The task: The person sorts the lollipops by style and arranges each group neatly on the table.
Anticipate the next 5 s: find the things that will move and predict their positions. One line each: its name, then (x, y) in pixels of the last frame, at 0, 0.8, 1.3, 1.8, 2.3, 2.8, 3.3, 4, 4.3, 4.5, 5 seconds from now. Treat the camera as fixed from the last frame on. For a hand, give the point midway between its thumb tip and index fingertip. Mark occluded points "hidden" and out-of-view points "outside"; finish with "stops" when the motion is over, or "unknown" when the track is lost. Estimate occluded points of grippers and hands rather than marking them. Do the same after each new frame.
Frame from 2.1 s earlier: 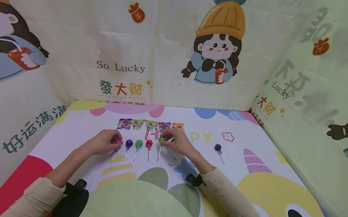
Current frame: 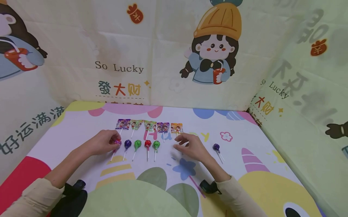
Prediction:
purple round lollipop: (216, 148) (216, 148) (216, 148) (216, 148) (216, 148) (216, 148) (216, 147) (212, 144) (208, 143) (204, 142) (194, 141)
right hand: (174, 145) (186, 143) (194, 141) (202, 139) (212, 139) (216, 145) (216, 148) (211, 145) (206, 143) (202, 142) (192, 142)

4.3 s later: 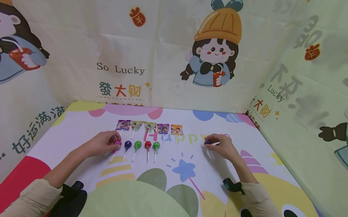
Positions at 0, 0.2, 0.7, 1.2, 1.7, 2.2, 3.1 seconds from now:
purple round lollipop: (208, 144) (204, 143) (195, 142) (186, 143) (179, 143) (173, 145) (166, 147)
right hand: (206, 144) (202, 143) (192, 143) (183, 143) (176, 143) (170, 145) (163, 147)

